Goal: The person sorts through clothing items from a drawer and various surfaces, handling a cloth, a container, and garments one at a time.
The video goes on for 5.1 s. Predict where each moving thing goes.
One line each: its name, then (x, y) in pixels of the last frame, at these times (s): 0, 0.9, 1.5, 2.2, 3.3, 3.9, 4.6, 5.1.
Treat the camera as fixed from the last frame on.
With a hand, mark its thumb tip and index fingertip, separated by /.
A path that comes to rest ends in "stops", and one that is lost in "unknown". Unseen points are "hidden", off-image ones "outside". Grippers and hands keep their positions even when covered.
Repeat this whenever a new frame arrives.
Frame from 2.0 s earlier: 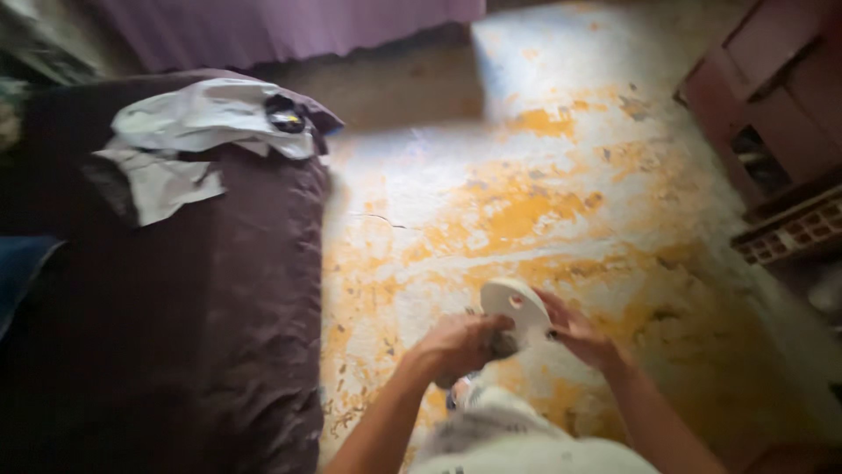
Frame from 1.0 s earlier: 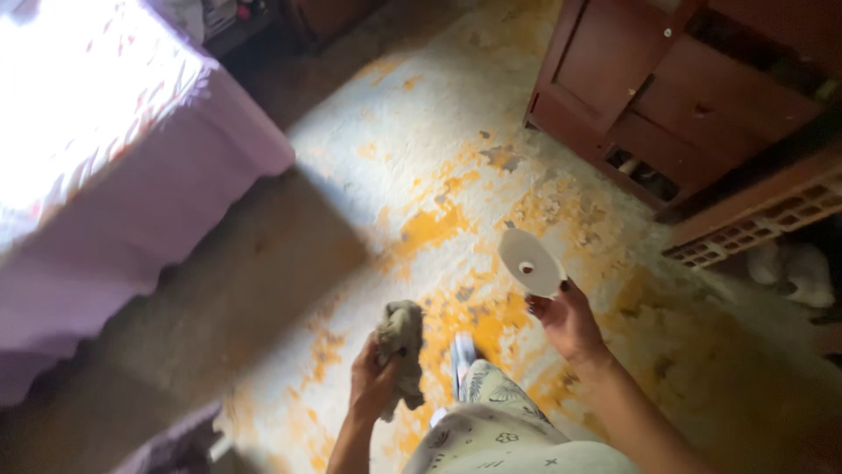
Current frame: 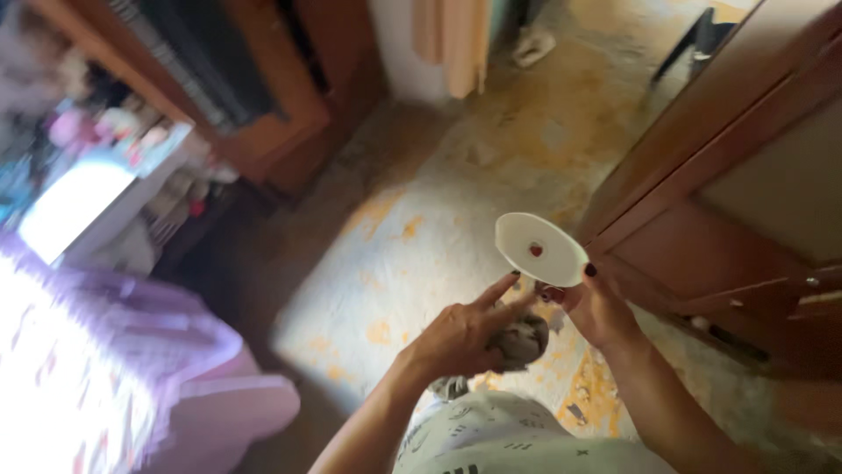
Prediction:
grey-beige rag: (516, 342) outside outside outside outside outside outside outside
white cut plastic Avon bottle: (541, 250) outside outside outside outside outside outside outside
left hand: (498, 354)/(537, 284) outside outside outside outside outside outside outside
right hand: (591, 268)/(551, 247) outside outside outside outside outside outside outside

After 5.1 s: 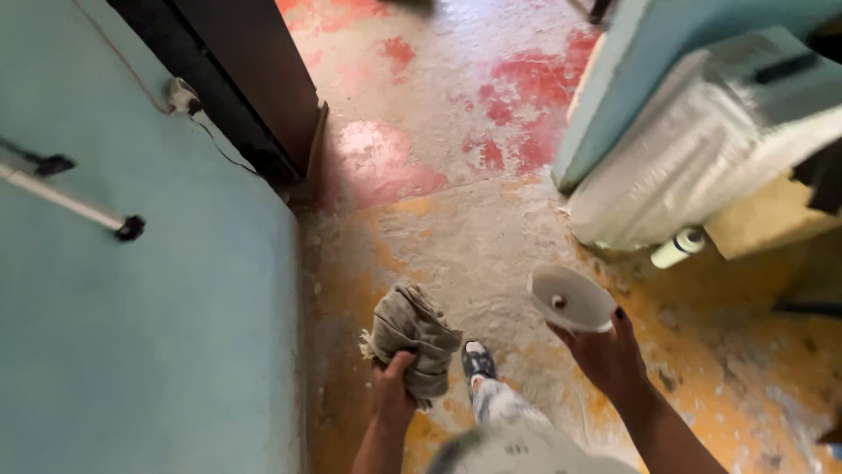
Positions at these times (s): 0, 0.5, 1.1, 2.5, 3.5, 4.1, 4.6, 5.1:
grey-beige rag: (413, 338) (381, 151) outside outside outside outside outside outside
white cut plastic Avon bottle: (571, 298) (457, 58) outside outside outside outside outside outside
left hand: (409, 355)/(405, 331) (376, 154)/(376, 154) outside outside outside outside outside outside
right hand: (619, 306)/(574, 285) (485, 47)/(461, 59) outside outside outside outside outside outside

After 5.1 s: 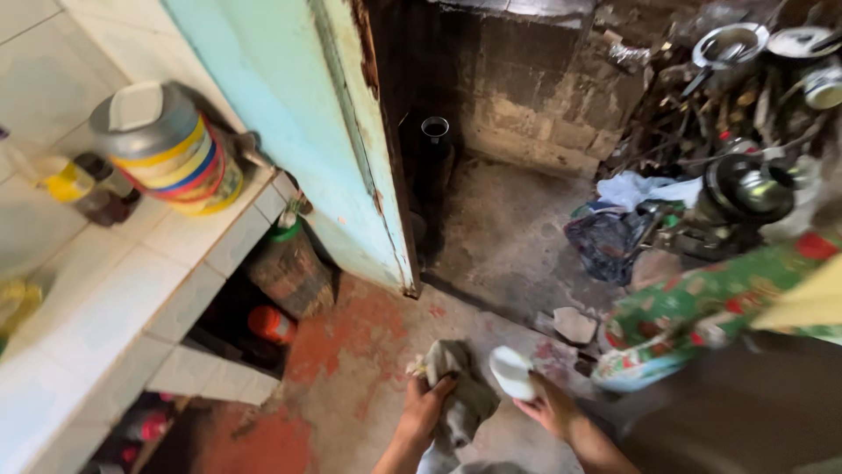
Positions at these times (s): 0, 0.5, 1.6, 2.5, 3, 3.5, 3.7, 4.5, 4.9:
grey-beige rag: (458, 388) (446, 238) outside outside hidden hidden hidden hidden hidden
white cut plastic Avon bottle: (513, 373) outside hidden hidden hidden hidden hidden hidden hidden
left hand: (453, 378)/(451, 367) (444, 225)/(443, 220) outside outside unknown
right hand: (540, 356)/(525, 358) (549, 81)/(540, 89) outside outside unknown

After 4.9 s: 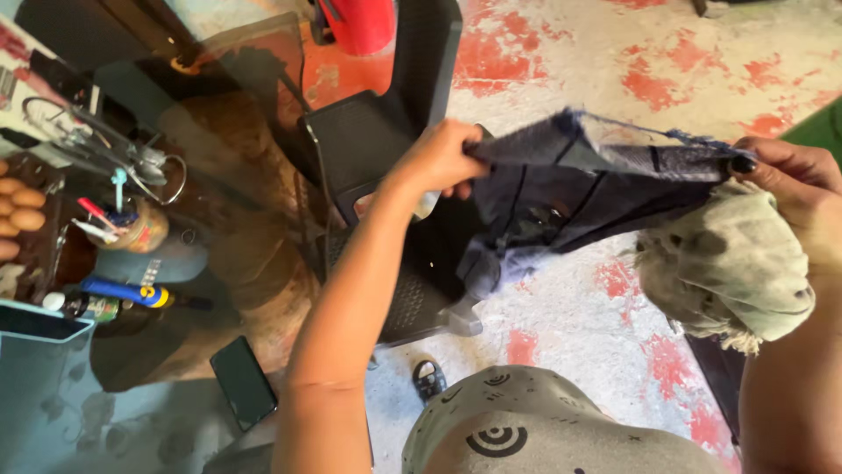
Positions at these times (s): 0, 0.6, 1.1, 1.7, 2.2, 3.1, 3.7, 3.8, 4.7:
grey-beige rag: (724, 267) (718, 257) (680, 250) (632, 325) (742, 286) (801, 21) outside outside outside
grey-purple cloth: (579, 191) (521, 164) (497, 222) (483, 217) (467, 211) hidden hidden hidden hidden
left hand: (479, 164)/(476, 157) (400, 60)/(415, 57) (503, 130)/(504, 110) (474, 147)/(475, 151) (457, 148)/(456, 147) (799, 11)/outside outside outside outside
right hand: (749, 167)/(734, 173) (775, 146)/(752, 136) (719, 189)/(700, 186) (660, 258)/(634, 255) (767, 215)/(741, 217) outside outside outside outside

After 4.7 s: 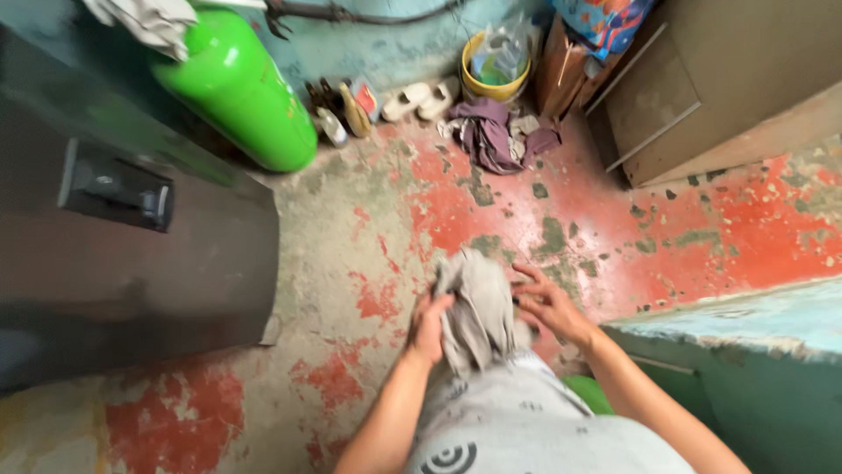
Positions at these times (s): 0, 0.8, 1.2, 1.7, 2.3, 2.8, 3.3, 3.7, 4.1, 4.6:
grey-beige rag: (478, 309) (507, 73) outside outside outside stops
mauve pants with white stripes: (492, 136) (492, 136) (492, 136) (492, 136) (492, 136) (492, 136) (490, 135) (470, 140) (455, 163) (454, 163)
left hand: (450, 301)/(460, 277) (490, 96)/(497, 89) (502, 29)/(499, 17) (503, 48)/(504, 53) (480, 103)/(483, 103) (479, 175)/(480, 175) (479, 170)/(479, 169) (475, 163)/(459, 172) (472, 171)/(468, 176) (471, 172)/(468, 172)
right hand: (518, 302)/(511, 297) (532, 91)/(528, 88) outside outside (531, 76)/(527, 77) (497, 147)/(499, 139) (476, 144)/(465, 141) (470, 161)/(467, 163) (506, 154)/(505, 144) (511, 147)/(515, 147)

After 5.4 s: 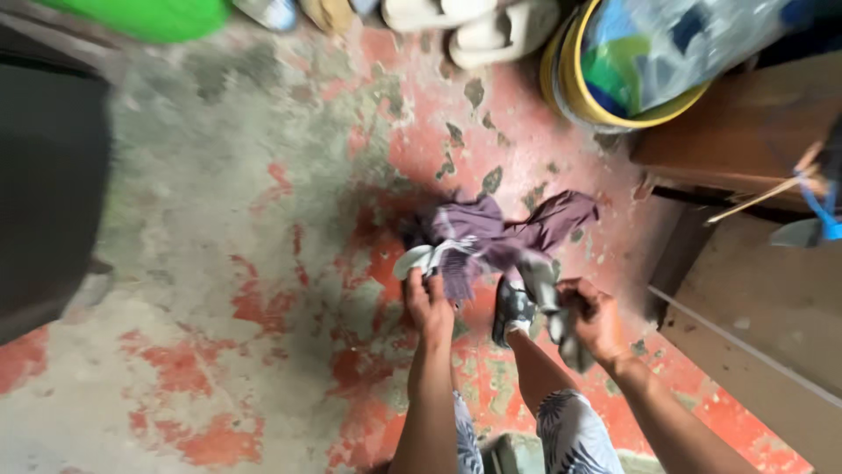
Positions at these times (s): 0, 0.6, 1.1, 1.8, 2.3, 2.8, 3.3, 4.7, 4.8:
mauve pants with white stripes: (474, 240) outside hidden hidden hidden hidden hidden hidden hidden
pair of dirty beige socks: (555, 309) outside hidden hidden hidden outside hidden hidden hidden
left hand: (432, 276)/(425, 268) outside outside unknown
right hand: (575, 309)/(559, 292) outside unknown

